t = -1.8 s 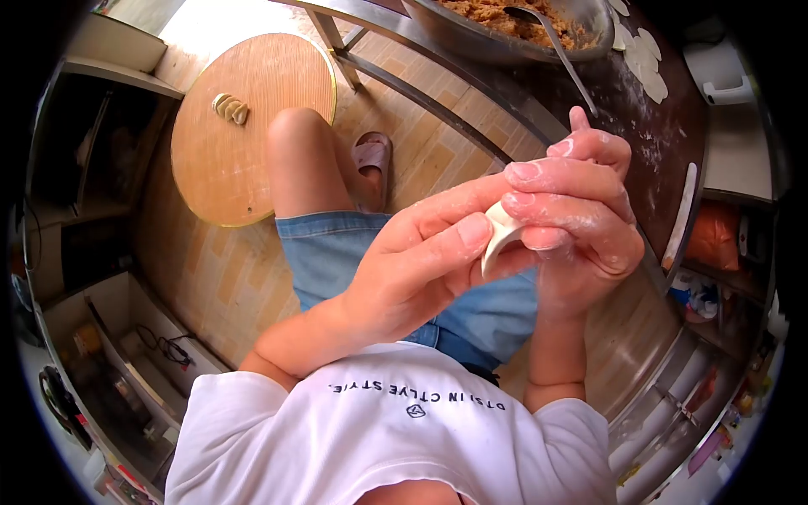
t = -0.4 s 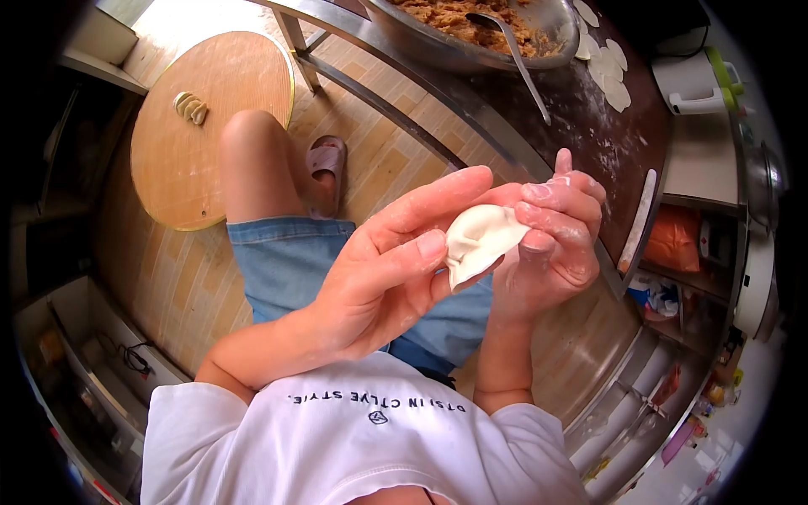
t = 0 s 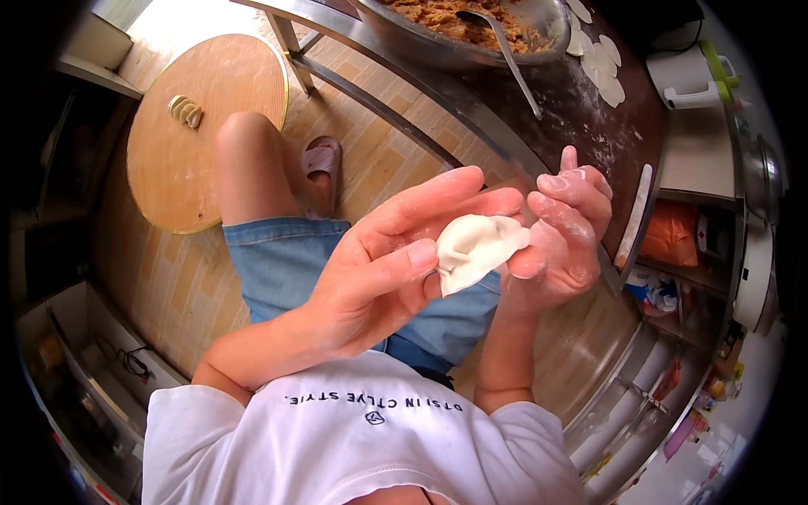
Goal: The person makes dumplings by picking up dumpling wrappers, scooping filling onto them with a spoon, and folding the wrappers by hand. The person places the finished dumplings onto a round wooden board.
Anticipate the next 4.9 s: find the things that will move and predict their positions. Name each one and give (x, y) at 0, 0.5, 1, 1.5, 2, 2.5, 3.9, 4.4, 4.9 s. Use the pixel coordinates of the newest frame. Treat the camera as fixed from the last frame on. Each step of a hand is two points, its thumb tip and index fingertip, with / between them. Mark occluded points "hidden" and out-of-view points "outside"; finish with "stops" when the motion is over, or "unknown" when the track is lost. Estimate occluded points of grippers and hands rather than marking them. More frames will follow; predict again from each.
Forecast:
white folded dumpling: (478, 249) (484, 256) (488, 267) (475, 253) (461, 266) (448, 274) hidden (452, 326) (462, 302)
left hand: (437, 252)/(469, 158) (446, 259)/(475, 162) (449, 272)/(470, 155) (451, 245)/(484, 185) (395, 184)/(490, 216) (391, 159)/(503, 232) (410, 168)/(500, 260) (388, 168)/(499, 252) (385, 150)/(515, 235)
right hand: (504, 286)/(520, 203) (514, 291)/(521, 212) (520, 280)/(516, 224) (496, 280)/(502, 212) (480, 302)/(488, 255) (465, 318)/(469, 263) (462, 342)/(454, 315) (483, 365)/(452, 296) (480, 332)/(464, 274)

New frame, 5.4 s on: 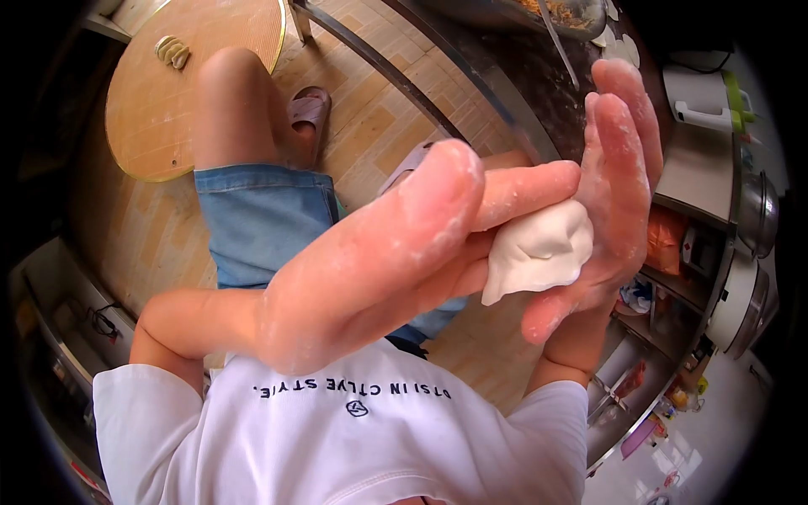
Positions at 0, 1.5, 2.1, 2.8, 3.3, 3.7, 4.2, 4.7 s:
white folded dumpling: (540, 250) (519, 146) (503, 143) (492, 168) (492, 142) outside outside outside
left hand: (359, 69)/(554, 186) (358, 103)/(497, 67) (313, 56)/(507, 74) (376, 61)/(522, 106) (369, 77)/(507, 83) outside outside outside
right hand: (518, 360)/(606, 104) (449, 207)/(484, 162) (544, 325)/(591, 186) (548, 215)/(523, 100) (525, 134)/(544, 106) (495, 276)/(632, 117) (415, 139)/(419, 105) (407, 146)/(407, 126)

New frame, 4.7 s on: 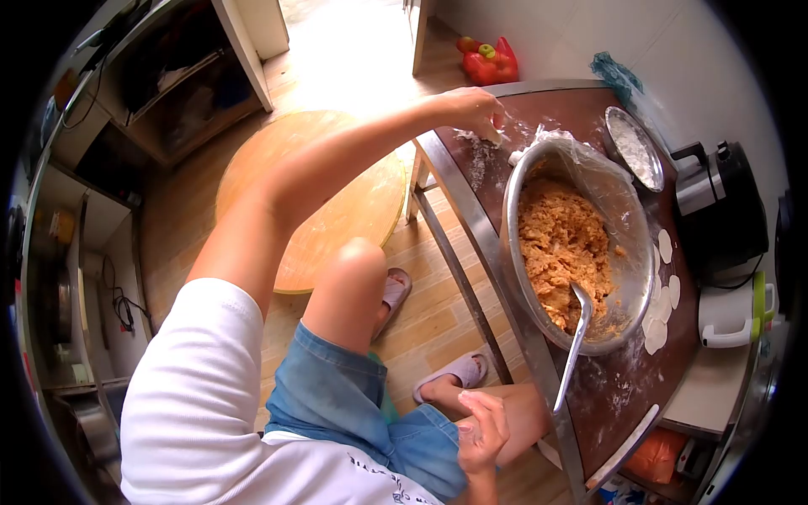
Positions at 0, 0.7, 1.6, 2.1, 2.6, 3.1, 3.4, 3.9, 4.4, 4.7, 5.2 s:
white folded dumpling: (390, 127) (296, 133) (294, 149) stops
round white dumpling wrapper: (658, 331) (658, 331) (658, 331) (658, 331) (655, 331) (667, 333) (559, 443) (429, 385) (456, 369) (479, 367) (482, 393)
metal spoon: (577, 338) (577, 338) (577, 338) (577, 338) (577, 338) (577, 338) (577, 338) (610, 310) (566, 290) (605, 315) (499, 411)
left hand: (492, 137)/(497, 127) (300, 139)/(301, 132) (282, 141)/(289, 126) (450, 307)/(463, 284) (465, 402)/(474, 395) (474, 416)/(483, 408) (538, 392)/(556, 428) (434, 368)/(451, 368) (457, 350)/(476, 353) (473, 341)/(504, 339) (461, 364)/(511, 373)
right hand: (459, 420)/(464, 396) (422, 383)/(417, 373) (415, 366)/(417, 360) (652, 416)/(637, 424) (664, 327)/(665, 322) (674, 334)/(673, 334) (582, 430)/(586, 424) (606, 342)/(620, 328) (588, 310)/(583, 296) (656, 315)/(624, 310) (479, 480)/(495, 459)

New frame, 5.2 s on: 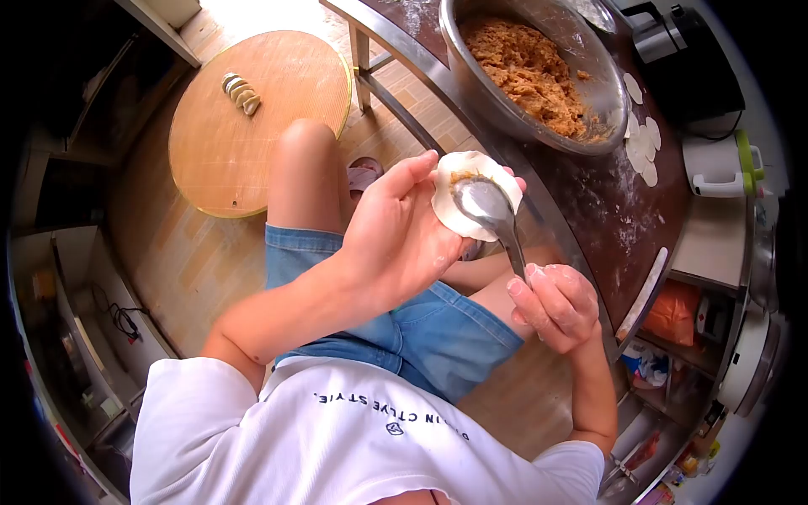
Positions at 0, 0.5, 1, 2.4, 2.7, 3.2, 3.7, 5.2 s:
round white dumpling wrapper: (475, 194) (475, 201) (467, 196) (496, 163) (500, 163) (483, 169) (482, 175) (485, 179)
metal spoon: (504, 231) (547, 211) (609, 129) (594, 110) (590, 136) (578, 184) (511, 224) (589, 204)
left hand: (438, 158)/(500, 167) (447, 166)/(494, 165) (448, 168)/(477, 178) (475, 129)/(514, 135) (468, 115)/(515, 127) (449, 125)/(501, 133) (444, 129)/(505, 146) (448, 136)/(507, 141)
right hand: (508, 318)/(517, 284) (632, 260)/(589, 225) (629, 148)/(627, 137) (658, 116)/(622, 113) (675, 162)/(628, 149) (651, 270)/(616, 232) (529, 307)/(532, 284) (627, 313)/(613, 267)

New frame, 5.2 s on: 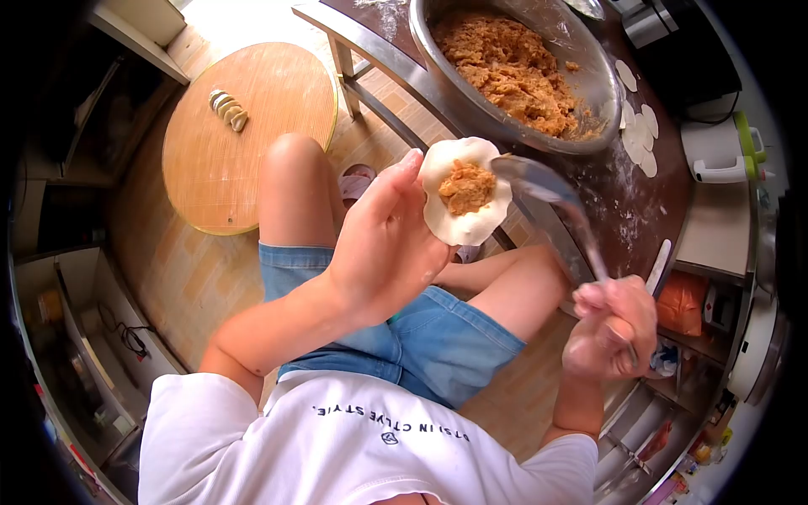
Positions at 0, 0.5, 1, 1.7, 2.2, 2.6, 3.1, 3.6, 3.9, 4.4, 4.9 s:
round white dumpling wrapper: (466, 191) (512, 130) (505, 103) (502, 111) (462, 159) (475, 253) (487, 299) (493, 318) (490, 317) (485, 322) (490, 347)
metal spoon: (576, 216) (591, 163) (584, 108) (594, 100) (576, 90) (559, 118) stops
left hand: (416, 152)/(483, 151) (454, 90)/(522, 87) (454, 67)/(519, 70) (442, 70)/(518, 76) (392, 113)/(477, 124) (395, 188)/(508, 205) (491, 351)/(503, 242) (485, 362)/(502, 260) (482, 346)/(506, 272) (479, 335)/(508, 285) (473, 348)/(506, 312)
right hand: (617, 338)/(604, 283) (587, 287)/(593, 252) (630, 113)/(605, 107) (618, 137)/(618, 129) (589, 130)/(591, 114) (489, 293)/(508, 296) (483, 350)/(554, 289) (494, 377)/(538, 295) (465, 362)/(537, 303) (490, 340)/(517, 340) (497, 369)/(522, 365)

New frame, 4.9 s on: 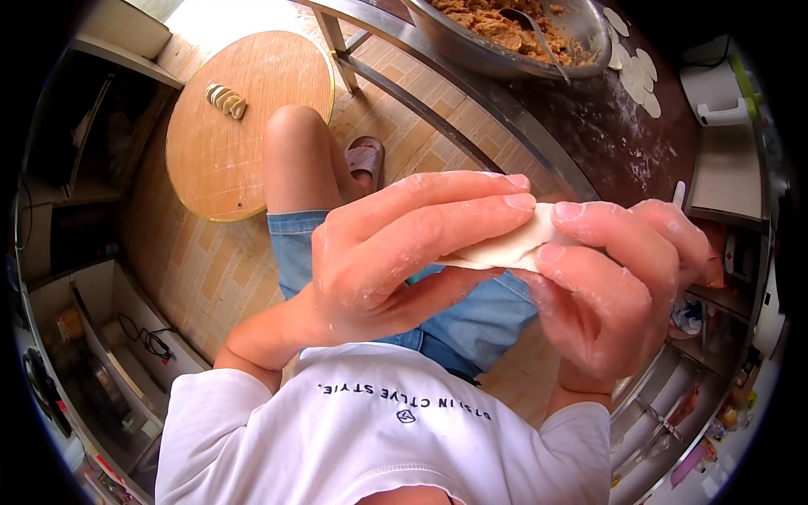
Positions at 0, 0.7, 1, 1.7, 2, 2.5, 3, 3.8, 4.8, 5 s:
round white dumpling wrapper: (508, 242) (518, 243) (534, 268) (524, 243) (522, 256) (534, 301) (540, 296) (541, 304) (524, 251) (523, 248)
left hand: (491, 258)/(517, 194) (479, 267)/(508, 226) (487, 284)/(524, 255) (499, 273)/(539, 227) (500, 296)/(533, 245) (511, 335)/(509, 298) (537, 357)/(568, 252) (549, 357)/(581, 244) (541, 256)/(546, 232) (539, 254)/(543, 231)
right hand: (520, 267)/(547, 256) (500, 333)/(555, 125) (474, 335)/(512, 148) (511, 273)/(558, 250) (505, 315)/(556, 254) (504, 371)/(500, 204) (556, 351)/(546, 263) (570, 401)/(557, 235) (585, 313)/(519, 179) (573, 303)/(527, 178)

